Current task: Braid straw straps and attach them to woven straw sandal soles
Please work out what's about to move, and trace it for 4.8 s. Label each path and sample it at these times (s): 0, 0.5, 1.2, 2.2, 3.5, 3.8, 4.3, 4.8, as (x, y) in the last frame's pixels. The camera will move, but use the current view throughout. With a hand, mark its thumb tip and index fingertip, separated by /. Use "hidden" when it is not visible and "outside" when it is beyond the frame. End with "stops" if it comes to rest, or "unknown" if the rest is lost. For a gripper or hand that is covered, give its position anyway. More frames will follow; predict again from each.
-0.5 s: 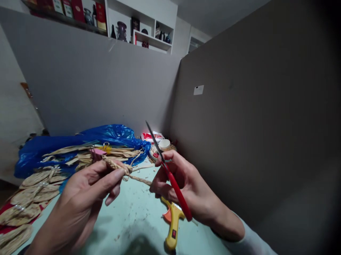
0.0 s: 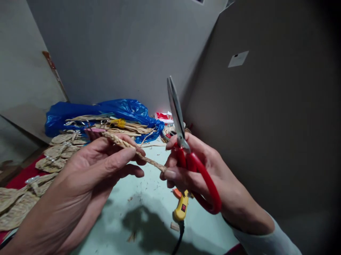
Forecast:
red-handled scissors: (186, 152) (193, 152) (184, 127) (180, 125) (165, 154) (159, 163) (161, 149) (163, 152)
woven straw sole with braided tail: (118, 142) (119, 150) (108, 221) (154, 178) (144, 170) (125, 196) (91, 211) (103, 200)
pink binder clip: (96, 132) (99, 145) (104, 185) hidden (128, 161) (116, 180) (83, 189) (91, 175)
left hand: (139, 145)/(137, 143) (143, 158)/(135, 164) (125, 157)/(130, 139) (158, 142)/(155, 158) (151, 130)/(150, 135) (140, 139)/(136, 145) (114, 136)/(104, 148) (102, 101)/(102, 108)
right hand: (162, 170)/(171, 148) (172, 162)/(173, 150) unknown

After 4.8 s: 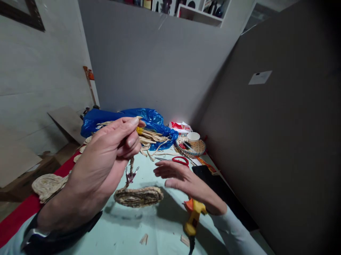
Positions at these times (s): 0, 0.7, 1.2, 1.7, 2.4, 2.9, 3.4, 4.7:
woven straw sole with braided tail: (139, 197) (143, 194) (147, 216) (156, 180) (150, 190) (147, 183) (148, 193) (148, 194)
pink binder clip: (131, 176) (140, 169) (143, 184) (158, 158) (157, 168) (156, 167) (173, 149) (162, 168)
left hand: (139, 120)/(141, 128) (152, 98)/(163, 104) (213, 144)/(204, 145) (132, 159)/(136, 149) (139, 172)/(140, 168) (138, 170)/(138, 162) (140, 173)/(136, 166) (141, 173)/(142, 174)
right hand: (159, 179)/(154, 165) (136, 214)/(141, 181) (157, 202)/(152, 200) (170, 183)/(165, 178) (161, 157)/(157, 168) (157, 160)/(160, 168) (174, 146)/(171, 153) (158, 180)/(152, 180)

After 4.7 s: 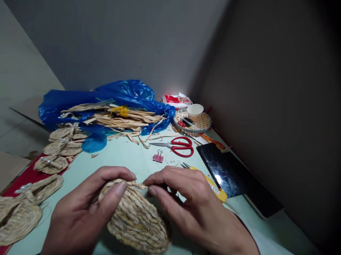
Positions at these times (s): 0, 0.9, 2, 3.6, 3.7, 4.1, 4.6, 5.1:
woven straw sole with braided tail: (136, 218) (131, 204) (150, 196) (140, 196) (139, 195) (133, 187) (134, 180) (162, 191)
left hand: (123, 179)/(125, 180) (122, 176)/(126, 175) (146, 186)/(150, 180) (117, 188)/(120, 184) (112, 181)/(115, 178) (116, 172)/(120, 170) (117, 166)/(126, 164) (170, 174)/(174, 167)
right hand: (150, 190)/(141, 191) (149, 199)/(140, 196) (167, 181)/(159, 182) (172, 182)/(160, 184) (170, 182)/(159, 183) (167, 179)/(152, 171) (160, 177)/(151, 158) (182, 178)/(157, 171)

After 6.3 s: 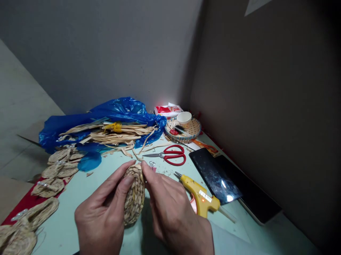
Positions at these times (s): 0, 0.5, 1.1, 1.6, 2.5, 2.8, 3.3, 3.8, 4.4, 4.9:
woven straw sole with braided tail: (134, 195) (137, 199) (133, 201) (128, 201) (138, 198) (139, 197) (141, 191) (146, 191) (157, 192) (144, 184)
left hand: (133, 172)/(127, 164) (138, 171)/(131, 164) (131, 172)/(127, 170) (127, 170)/(123, 172) (129, 182)/(129, 177) (133, 182)/(133, 179) (132, 182)/(128, 183) (138, 184)/(137, 184) (150, 187)/(148, 211) unknown
right hand: (155, 190)/(144, 163) (145, 192)/(135, 163) (142, 189)/(135, 165) (139, 196)/(127, 182) (146, 184)/(141, 182) (149, 187)/(142, 180) (148, 187)/(144, 165) (154, 179)/(146, 170) (155, 174)/(143, 158) (158, 170)/(147, 168)

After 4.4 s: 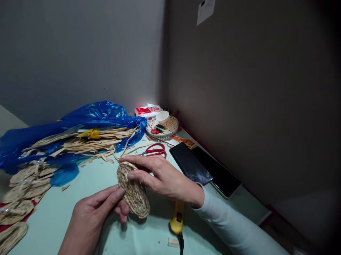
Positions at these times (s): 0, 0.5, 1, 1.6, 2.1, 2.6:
woven straw sole with braided tail: (133, 190) (115, 184) (110, 185) (108, 210) (123, 220) (103, 194)
right hand: (128, 174)/(117, 161) (129, 170)/(120, 169) (123, 187)/(122, 182) (128, 186)/(120, 177) (120, 173)/(124, 170) (197, 190)/(200, 201)

